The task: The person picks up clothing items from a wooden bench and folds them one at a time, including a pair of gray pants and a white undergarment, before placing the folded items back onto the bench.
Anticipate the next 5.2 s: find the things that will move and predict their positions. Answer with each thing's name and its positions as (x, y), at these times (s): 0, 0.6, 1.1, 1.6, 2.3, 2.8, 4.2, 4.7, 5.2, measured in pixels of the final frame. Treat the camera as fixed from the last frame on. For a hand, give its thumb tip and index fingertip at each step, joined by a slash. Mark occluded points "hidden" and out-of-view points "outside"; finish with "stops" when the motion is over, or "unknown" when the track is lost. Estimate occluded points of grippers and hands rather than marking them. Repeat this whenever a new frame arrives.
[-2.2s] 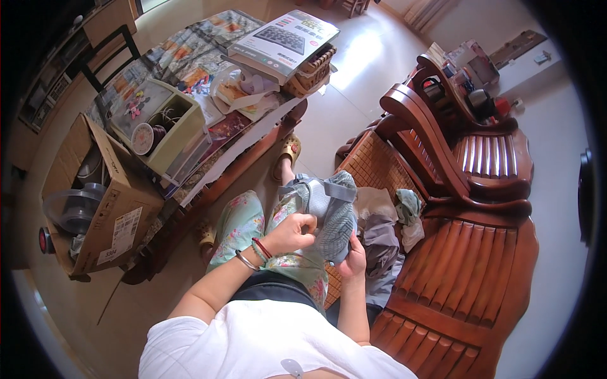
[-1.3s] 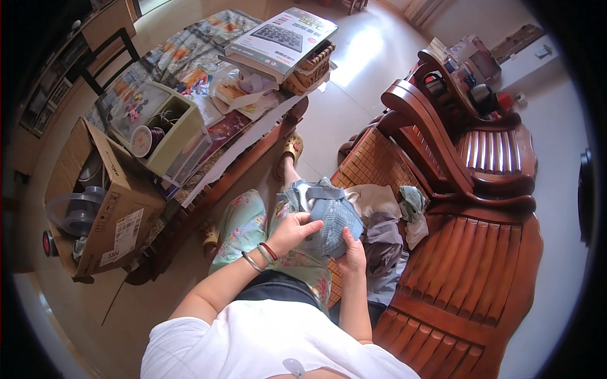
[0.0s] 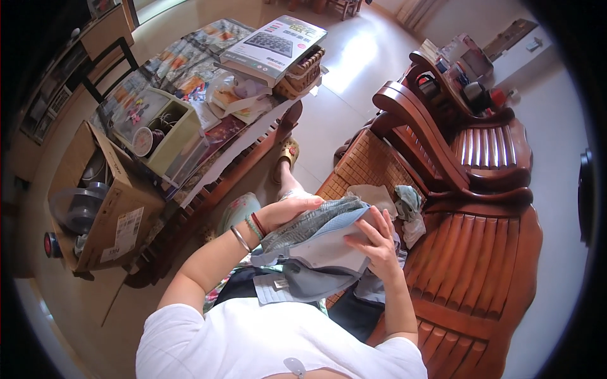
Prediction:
blue-gray textured bra: (313, 244) (311, 252) (345, 215) (344, 223) (333, 205) (311, 220) stops
left hand: (322, 208)/(330, 212) (326, 221)/(333, 204) (321, 246)/(324, 235) (326, 228)/(328, 218) (304, 224)/(309, 211) (296, 232)/(298, 230) (294, 231)/(284, 228) (279, 223)/(289, 226) (293, 242)/(287, 247)
right hand: (361, 246)/(347, 241) (350, 246)/(340, 231) (374, 213)/(359, 205) (369, 236)/(350, 210) (334, 234)/(326, 220) (311, 244)/(306, 236) (320, 241)/(314, 240) (319, 239)/(314, 235) (321, 240)/(318, 239)

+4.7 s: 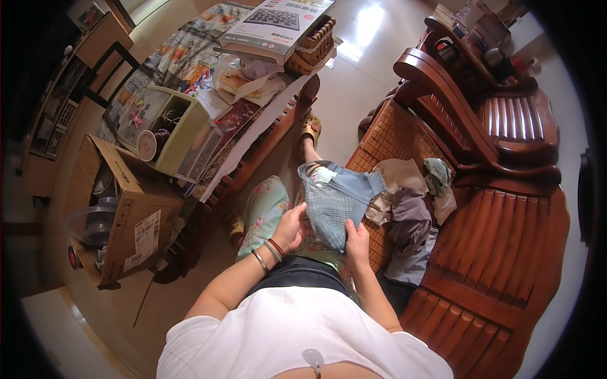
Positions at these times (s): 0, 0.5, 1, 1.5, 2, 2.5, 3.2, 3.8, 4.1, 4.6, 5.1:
blue-gray textured bra: (334, 204) (335, 205) (335, 207) (350, 207) (347, 202) (345, 205) (349, 216) (350, 227) (351, 225) (354, 212) (358, 222)
left hand: (305, 207)/(316, 209) (321, 226)/(315, 231) (323, 220)/(327, 214) (340, 238)/(351, 217) (354, 220)/(356, 206) (347, 224)/(350, 205) (341, 228)/(342, 204) (342, 233)/(347, 205) (343, 231)/(348, 206) (311, 200)/(303, 163) (340, 210)/(354, 208)
right hand: (348, 221)/(342, 217) (350, 222)/(347, 220) (348, 220)/(353, 218) (371, 207)/(358, 204) (374, 204)/(357, 198) (377, 200)/(370, 194) (391, 206)/(379, 198) (392, 225)/(353, 212) (370, 245)/(358, 220) (376, 229)/(371, 205) (377, 236)/(366, 209)

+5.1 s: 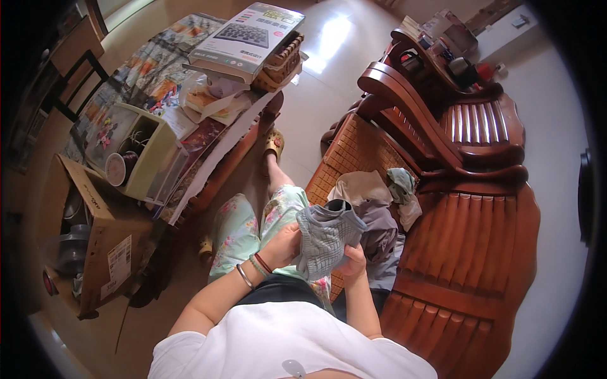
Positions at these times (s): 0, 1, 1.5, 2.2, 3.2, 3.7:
blue-gray textured bra: (327, 237) (313, 244) (310, 243) (314, 244) (315, 246) (356, 258)
left hand: (309, 226)/(322, 223) (303, 228)/(312, 233) (302, 225)/(310, 232) (310, 235)/(316, 231) (314, 231)/(316, 228) (350, 249)/(352, 241)
right hand: (346, 249)/(334, 224) (326, 255)/(319, 245) (325, 253)/(315, 245) (320, 228)/(326, 201) (323, 226)/(332, 205) (362, 270)/(359, 256)

